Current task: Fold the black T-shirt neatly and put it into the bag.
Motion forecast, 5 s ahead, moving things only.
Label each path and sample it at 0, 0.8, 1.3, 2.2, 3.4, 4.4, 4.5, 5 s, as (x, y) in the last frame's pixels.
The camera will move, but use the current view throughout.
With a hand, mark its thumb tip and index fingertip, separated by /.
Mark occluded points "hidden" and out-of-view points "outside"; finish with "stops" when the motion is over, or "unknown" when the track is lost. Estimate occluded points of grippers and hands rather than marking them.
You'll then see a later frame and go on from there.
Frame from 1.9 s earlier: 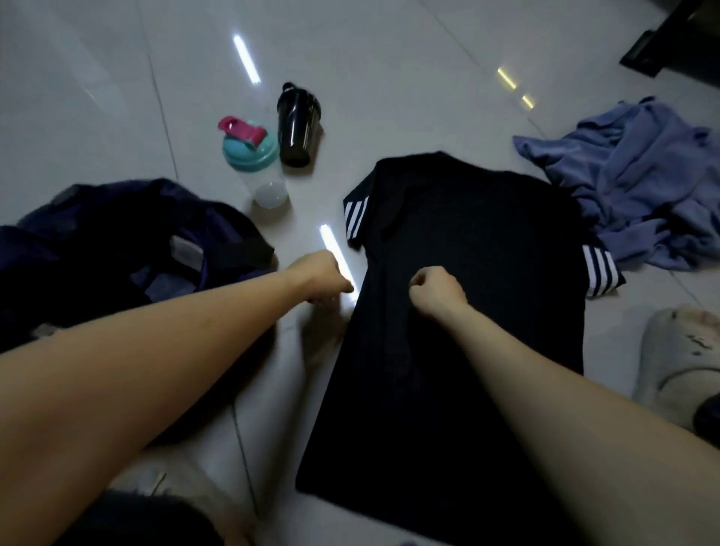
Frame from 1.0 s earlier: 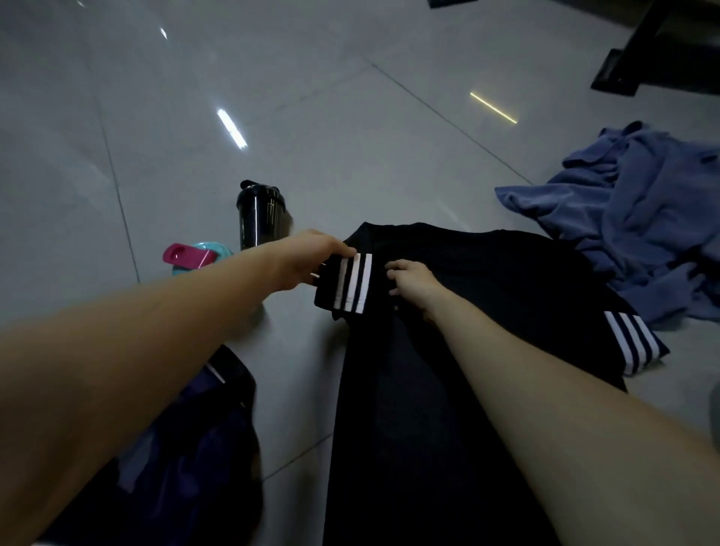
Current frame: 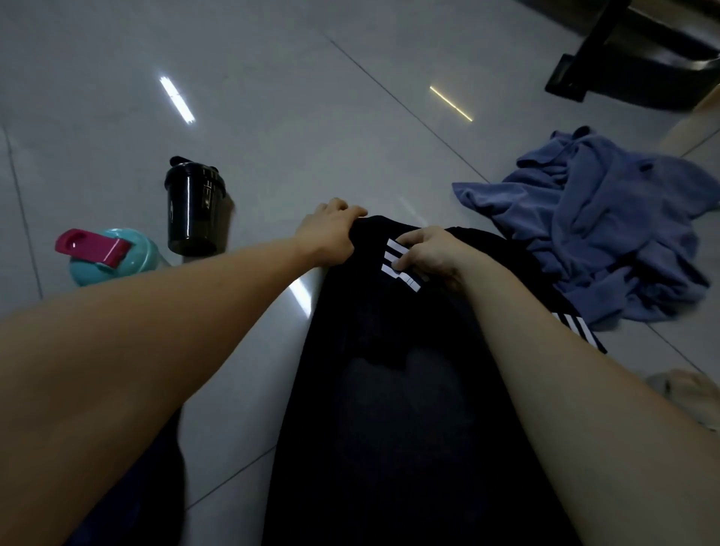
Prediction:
black T-shirt with white-striped sleeves: (411, 394) (427, 392) (430, 393) (434, 411) (444, 415) (444, 419) stops
left hand: (346, 240)/(362, 211) (331, 217)/(327, 215) (331, 218)/(325, 213) (324, 355)/(322, 309) (298, 501)/(300, 422) outside/(297, 503) outside/(297, 511) outside
right hand: (400, 272)/(390, 262) (423, 258)/(429, 261) (434, 280)/(430, 278) (368, 352)/(364, 354) (354, 503)/(360, 512) outside outside outside

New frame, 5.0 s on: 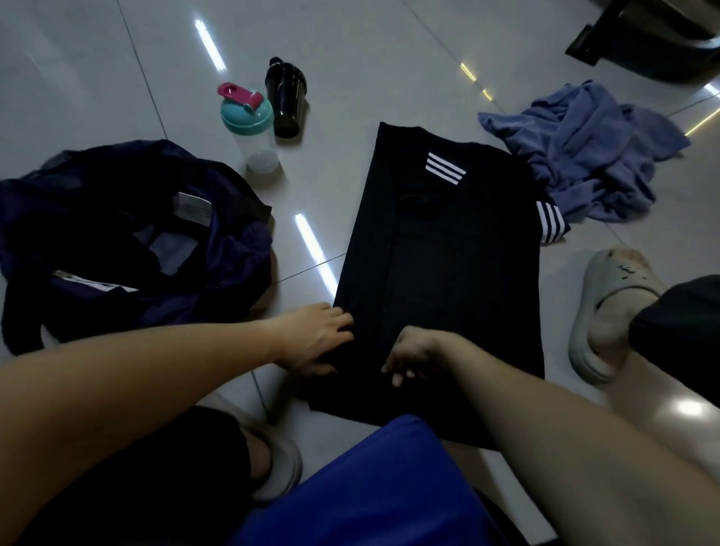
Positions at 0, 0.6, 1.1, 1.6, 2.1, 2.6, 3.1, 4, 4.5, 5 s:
black T-shirt with white-striped sleeves: (443, 279) (440, 278) (436, 277) (446, 277) (448, 277) (430, 272) (433, 272) (428, 270) (434, 252) (433, 242)
left hand: (334, 370)/(348, 335) (423, 332)/(430, 315) (480, 360)/(513, 329) (483, 374)/(514, 344) (530, 341)/(518, 348) (482, 336)/(474, 331) (479, 355)/(465, 345) (465, 296)/(451, 292) (445, 215)/(433, 180) (494, 160)/(478, 178)
right hand: (390, 368)/(390, 373) (531, 323)/(546, 328) (510, 351)/(525, 354) (527, 392)/(532, 389) (536, 403)/(541, 409) (481, 420)/(480, 396) (481, 408)/(503, 420) (537, 266)/(538, 269) (561, 202)/(568, 203) (530, 150)/(531, 160)

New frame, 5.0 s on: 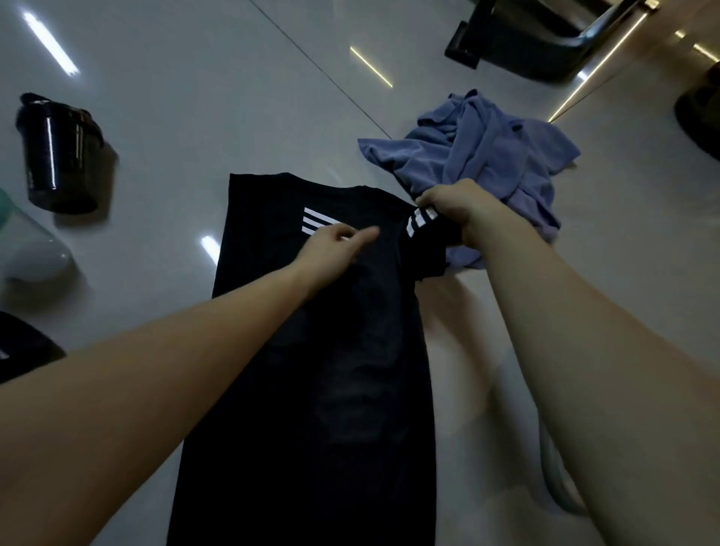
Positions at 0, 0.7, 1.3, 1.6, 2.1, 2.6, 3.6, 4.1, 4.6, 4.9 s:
black T-shirt with white-striped sleeves: (315, 355) (318, 347) (313, 336) (312, 335) (312, 338) (313, 343) (315, 382) (310, 410) (309, 407) (312, 397)
left hand: (377, 226)/(364, 244) (364, 252)/(355, 235) (346, 247)/(347, 226) (340, 247)/(340, 238) (320, 258)/(315, 251) (298, 252)/(292, 252) (322, 342)/(319, 331) (367, 443)/(359, 444) outside outside
right hand: (419, 204)/(424, 212) (421, 214)/(404, 203) (415, 208)/(418, 206) (393, 201)/(396, 199) (395, 199)/(387, 202) (388, 233)/(383, 225) (398, 365)/(402, 347) (395, 436)/(414, 433) (412, 385)/(415, 404) (391, 377)/(402, 378)

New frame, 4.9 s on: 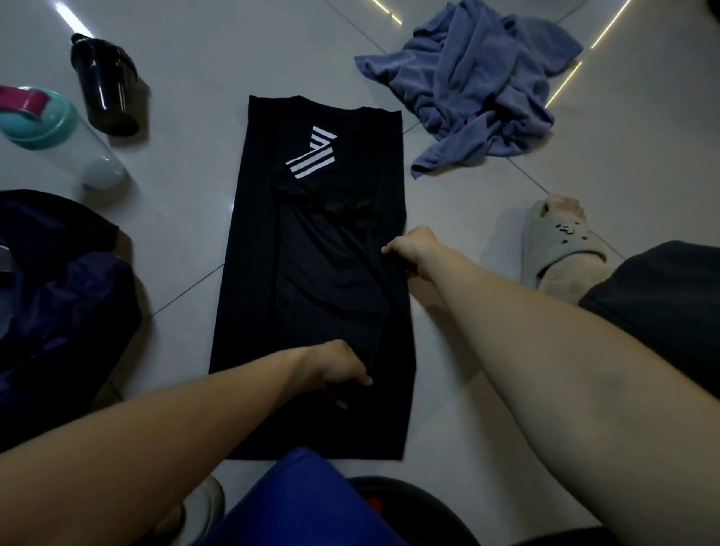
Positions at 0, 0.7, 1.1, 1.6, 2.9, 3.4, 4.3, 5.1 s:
black T-shirt with white-striped sleeves: (317, 265) (328, 254) (324, 261) (324, 265) (325, 262) (318, 270) (315, 255) (324, 232)
left hand: (366, 383)/(364, 383) (385, 383)/(378, 393) (285, 347)/(262, 347) (300, 423)/(281, 400) (282, 415)/(288, 404) (238, 354)/(246, 360) (214, 282)/(242, 287) (241, 243)/(242, 235)
right hand: (385, 254)/(394, 253) (402, 229)/(422, 231) (403, 305)/(425, 296) (384, 415)/(402, 389) (426, 390)/(420, 390) (443, 374)/(445, 379) (412, 262)/(395, 282) (414, 239)/(409, 233)

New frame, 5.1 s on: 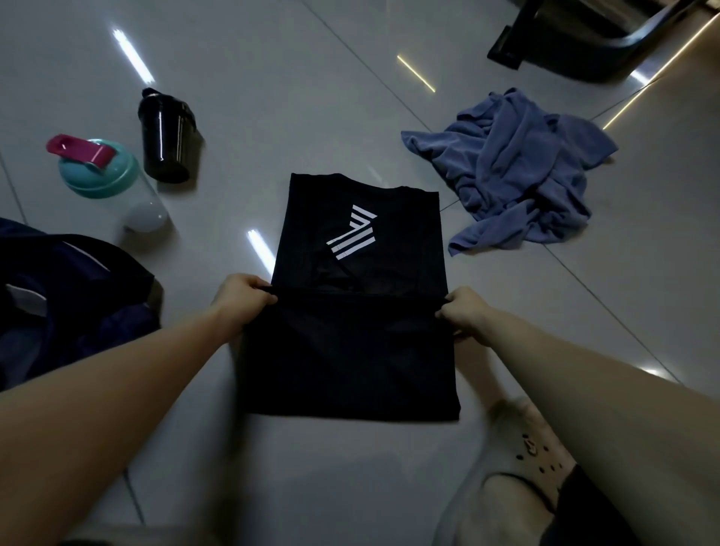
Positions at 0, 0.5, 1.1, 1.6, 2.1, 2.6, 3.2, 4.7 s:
black T-shirt with white-striped sleeves: (358, 302) (359, 301) (359, 300) (359, 300) (359, 300) (361, 302) (351, 384) (350, 353)
left hand: (272, 303)/(274, 296) (273, 293)/(268, 299) (289, 321)/(287, 292) (296, 387)/(291, 341) (245, 413)/(256, 391) (266, 387)/(269, 378) (224, 438)/(240, 441) (267, 284)/(263, 292)
right hand: (448, 318)/(444, 313) (443, 310)/(455, 319) (412, 327)/(417, 305) (403, 358)/(413, 327) (435, 428)/(424, 387) (439, 393)/(430, 387) (465, 426)/(458, 442) (436, 296)/(440, 308)

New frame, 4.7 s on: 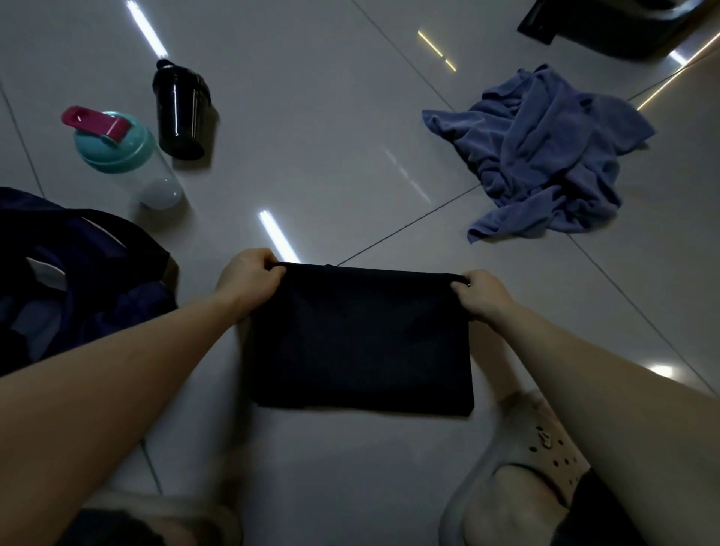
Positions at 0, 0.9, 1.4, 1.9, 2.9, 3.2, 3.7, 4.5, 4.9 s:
black T-shirt with white-striped sleeves: (364, 338) (369, 334) (369, 334) (369, 334) (369, 340) (366, 338) (372, 332) (311, 307) (280, 303)
left hand: (281, 266)/(278, 274) (342, 330)/(331, 279) (345, 350)/(330, 297) (336, 346)/(327, 299) (293, 292)/(295, 301) (286, 283)/(294, 304) (294, 278)/(311, 310) (224, 271)/(217, 270) (209, 280)/(218, 273)
right hand: (454, 283)/(457, 297) (400, 328)/(415, 291) (378, 340)/(391, 299) (376, 343)/(391, 298) (305, 386)/(301, 348) (281, 360)/(307, 343) (300, 322)/(319, 332) (316, 308)/(314, 291) (362, 307)/(346, 283)

